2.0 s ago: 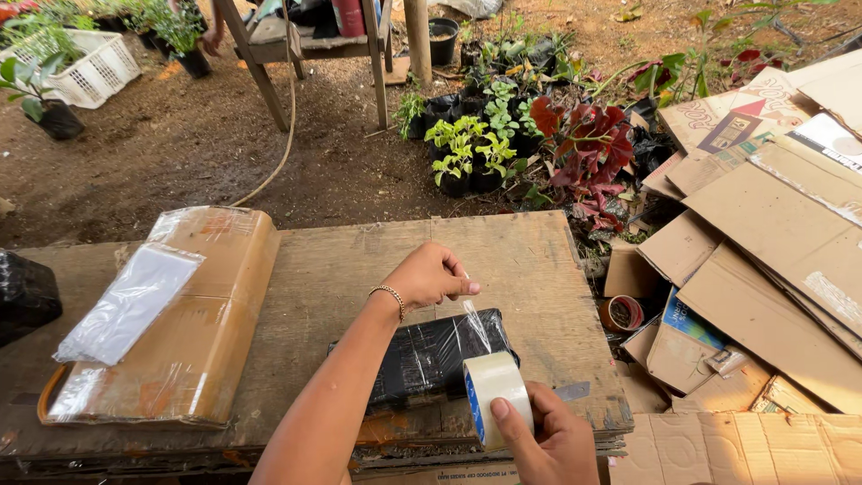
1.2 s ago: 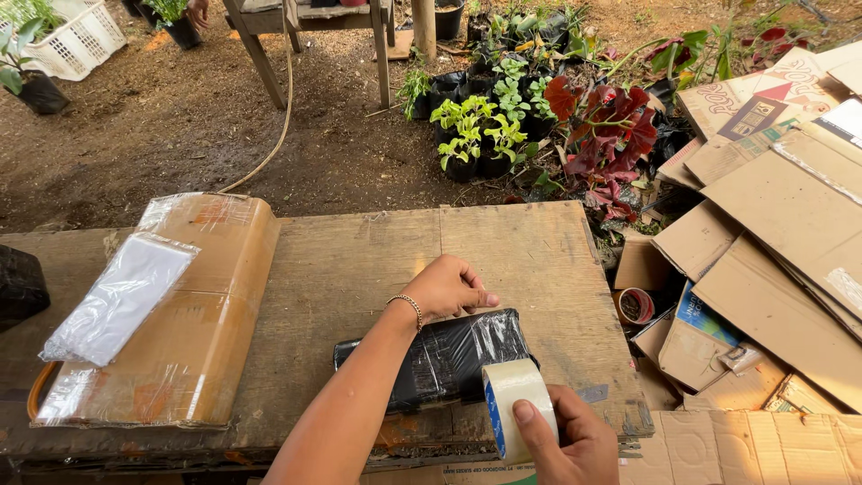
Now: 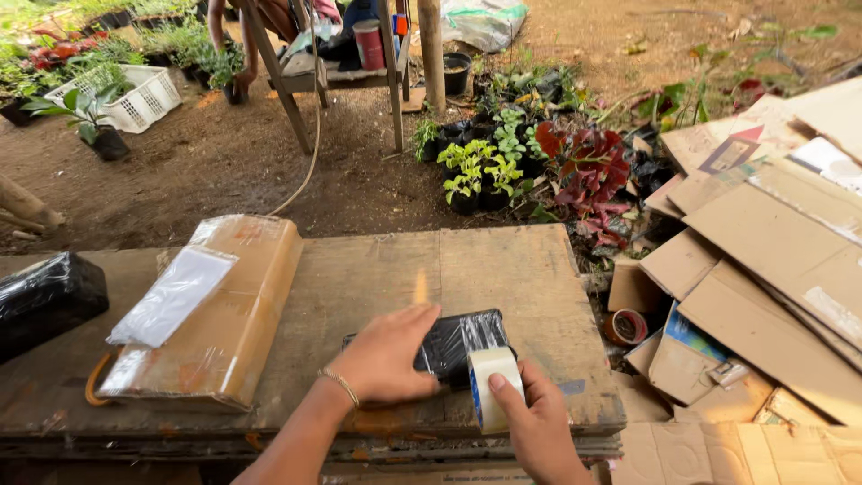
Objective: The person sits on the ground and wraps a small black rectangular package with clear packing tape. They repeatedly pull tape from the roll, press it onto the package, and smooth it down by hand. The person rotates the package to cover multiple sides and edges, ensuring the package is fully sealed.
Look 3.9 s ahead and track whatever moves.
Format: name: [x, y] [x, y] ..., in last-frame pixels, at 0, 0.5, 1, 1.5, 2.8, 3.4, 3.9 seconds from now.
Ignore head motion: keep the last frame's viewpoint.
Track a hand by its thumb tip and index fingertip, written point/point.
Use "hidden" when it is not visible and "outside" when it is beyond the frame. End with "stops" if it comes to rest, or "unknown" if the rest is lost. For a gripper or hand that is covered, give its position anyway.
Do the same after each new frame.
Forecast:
small black wrapped package: [438, 348] [439, 352] [444, 353] [423, 366] [428, 351] [409, 335] [422, 327]
roll of clear packing tape: [494, 389] [508, 424] [508, 426] [493, 377] [495, 398] [467, 304] [482, 384]
left hand: [434, 381]/[433, 304] [454, 404]/[437, 312] [458, 403]/[442, 311] [439, 388]/[436, 300] [448, 413]/[434, 312] [450, 388]/[429, 298] [451, 372]/[427, 288]
right hand: [496, 376]/[489, 377] [509, 415]/[498, 411] [512, 426]/[503, 419] [499, 348]/[486, 360] [498, 388]/[491, 394] [468, 296]/[473, 317] [490, 372]/[482, 392]

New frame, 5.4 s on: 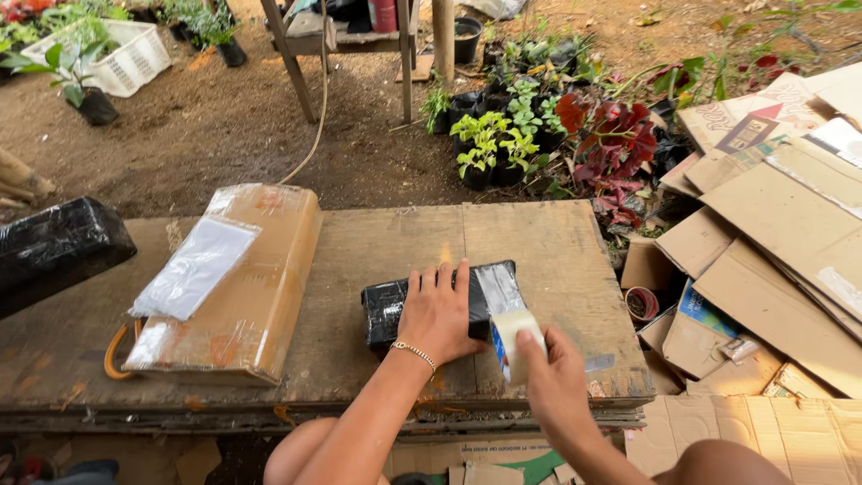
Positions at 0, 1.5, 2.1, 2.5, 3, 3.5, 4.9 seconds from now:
small black wrapped package: [444, 306] [437, 310] [439, 301] [434, 334] [426, 316] [438, 310] [435, 308]
roll of clear packing tape: [517, 345] [510, 340] [503, 352] [500, 317] [489, 281] [508, 368] [505, 351]
left hand: [485, 351]/[460, 257] [473, 347]/[452, 270] [466, 345]/[444, 270] [471, 319]/[460, 278] [478, 360]/[458, 270] [474, 352]/[459, 264] [466, 349]/[452, 266]
right hand: [523, 333]/[511, 342] [516, 324]/[506, 333] [506, 324]/[498, 335] [501, 286]/[494, 295] [495, 248]/[489, 273] [505, 350]/[496, 355] [508, 328]/[500, 339]

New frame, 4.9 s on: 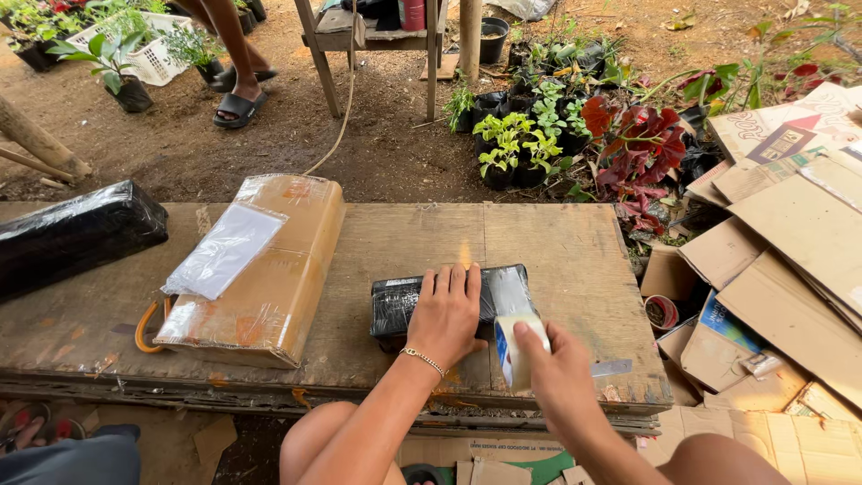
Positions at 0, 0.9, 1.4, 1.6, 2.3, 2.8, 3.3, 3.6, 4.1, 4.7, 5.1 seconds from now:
small black wrapped package: [453, 304] [454, 312] [454, 303] [457, 307] [456, 310] [456, 310] [456, 310] [456, 310] [451, 311] [451, 308] [492, 288]
roll of clear packing tape: [520, 350] [518, 298] [521, 321] [520, 376] [516, 378] [524, 393] [524, 393] [525, 393] [508, 439] [497, 460] [492, 412]
metal cutter blade: [610, 366] [610, 366] [610, 366] [610, 366] [610, 366] [588, 367] [542, 344] [580, 360] [589, 342] stops
left hand: [481, 346]/[471, 263] [498, 333]/[486, 273] [485, 354]/[476, 261] [489, 358]/[480, 267] [497, 363]/[460, 301] [525, 368]/[506, 351] [523, 363]/[504, 350] [523, 364]/[523, 357] [529, 409]/[531, 401] [512, 455]/[511, 434] [498, 398]/[499, 377]
right hand: [525, 327]/[515, 338] [518, 261]/[510, 276] [528, 301]/[518, 308] [525, 353]/[515, 358] [560, 371]/[562, 353] [610, 378]/[611, 368] [563, 350]/[544, 339] [598, 347]/[590, 327] [492, 346]/[492, 272] [458, 351]/[441, 261] [488, 345]/[535, 261]

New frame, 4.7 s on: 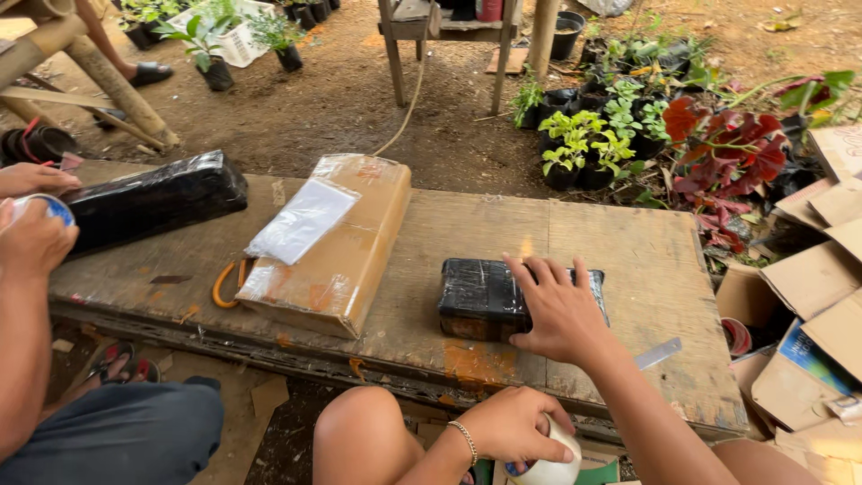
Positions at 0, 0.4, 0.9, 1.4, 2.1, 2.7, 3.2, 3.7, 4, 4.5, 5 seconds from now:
small black wrapped package: [515, 300] [563, 284] [598, 295] [598, 295] [598, 295] [598, 295] [598, 295] [598, 295] [598, 295] [606, 293] [609, 301]
roll of clear packing tape: [545, 458] [548, 410] [574, 393] [642, 425] [719, 311] [709, 290] [683, 265] [678, 277] [676, 276] [676, 281] [688, 293]
left hand: [564, 456]/[561, 435] [557, 396]/[558, 376] [559, 370]/[561, 335] [578, 366]/[582, 365] [549, 241]/[543, 257] [559, 232]/[551, 246] [542, 240]/[534, 256] [556, 261]/[551, 278] [546, 255]/[527, 253] [620, 313]/[600, 179] [648, 358]/[628, 190]
right hand: [514, 345]/[506, 253] [549, 343]/[608, 263] [658, 386]/[723, 321] [624, 438]/[692, 420] [741, 344]/[694, 276] [703, 294]/[667, 243] [672, 261]/[649, 219] [677, 272]/[649, 234] [675, 274]/[646, 236] [679, 288]/[651, 244] [672, 246]/[693, 303]

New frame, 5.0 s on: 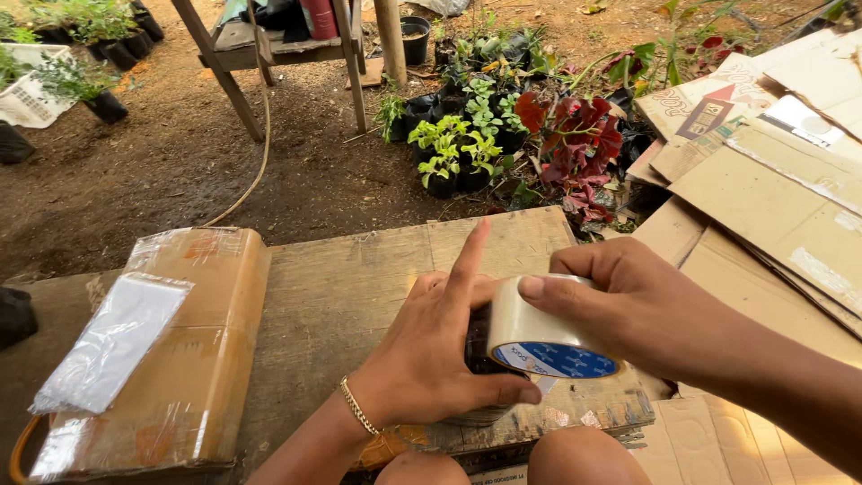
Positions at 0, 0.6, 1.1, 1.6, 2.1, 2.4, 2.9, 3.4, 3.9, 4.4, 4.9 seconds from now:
small black wrapped package: [482, 353] [490, 361] [480, 362] [434, 339] [427, 330] [455, 341] [460, 346] [459, 341] [461, 337] [460, 345] [449, 336]
roll of clear packing tape: [552, 327] [595, 373] [556, 374] [512, 387] [465, 364] [457, 317] [456, 298] [471, 347] [478, 351] [481, 397] [463, 363]
left hand: [534, 405]/[472, 223] [518, 402]/[473, 243] [502, 400]/[503, 282] [461, 425]/[359, 328] [410, 329]/[364, 264] [412, 282]/[400, 253] [420, 268]/[438, 243] [411, 269]/[443, 249] [482, 209]/[453, 237] [505, 230]/[454, 255] [464, 238]/[441, 258]
right hand: [525, 281]/[561, 334] [576, 344]/[625, 375] [547, 345]/[578, 373] [519, 339]/[520, 375] [463, 351]/[447, 333] [443, 305]/[434, 289] [449, 325]/[443, 302] [467, 370]/[460, 353] [476, 385]/[468, 370] [479, 394]/[469, 388] [468, 379]/[460, 374]

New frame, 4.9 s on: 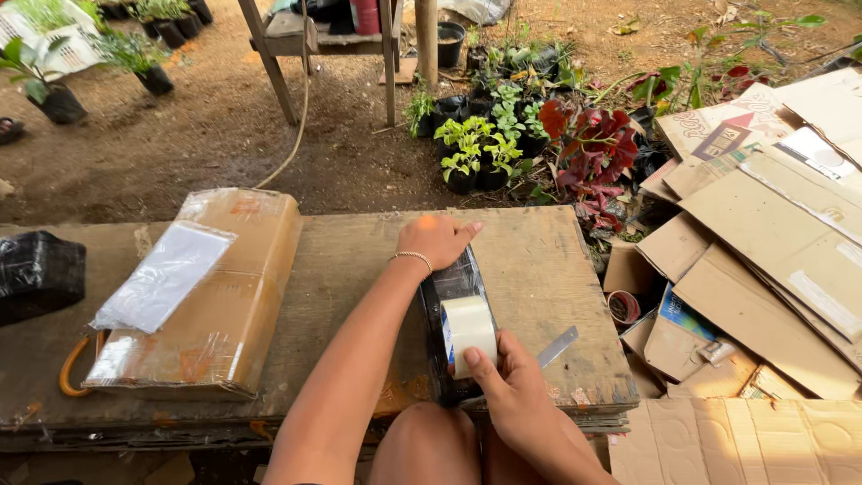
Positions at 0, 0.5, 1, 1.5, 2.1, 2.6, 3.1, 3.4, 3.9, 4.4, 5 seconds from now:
small black wrapped package: [457, 317] [457, 326] [465, 329] [460, 332] [453, 332] [448, 329] [451, 331] [458, 331] [457, 332] [457, 331] [453, 338]
roll of clear packing tape: [469, 335] [485, 391] [504, 438] [494, 443] [488, 450] [481, 445] stops
left hand: [480, 226]/[456, 245] [470, 236]/[449, 260] [470, 237]/[453, 253] [466, 235]/[451, 254] [462, 237]/[443, 259] [452, 221]/[444, 244] [428, 253]/[444, 254] [426, 266]/[456, 271] [417, 280]/[458, 285] [418, 283]/[447, 284] [454, 274]/[459, 278]
right hand: [471, 349]/[465, 346] [486, 385]/[485, 391] [513, 419]/[504, 425] [504, 432]/[500, 434] [498, 443]/[493, 441] [491, 435]/[485, 433] [491, 430]/[486, 429] [498, 430]/[491, 431] [498, 428]/[491, 428] [495, 428]/[488, 427] [493, 433]/[487, 430]

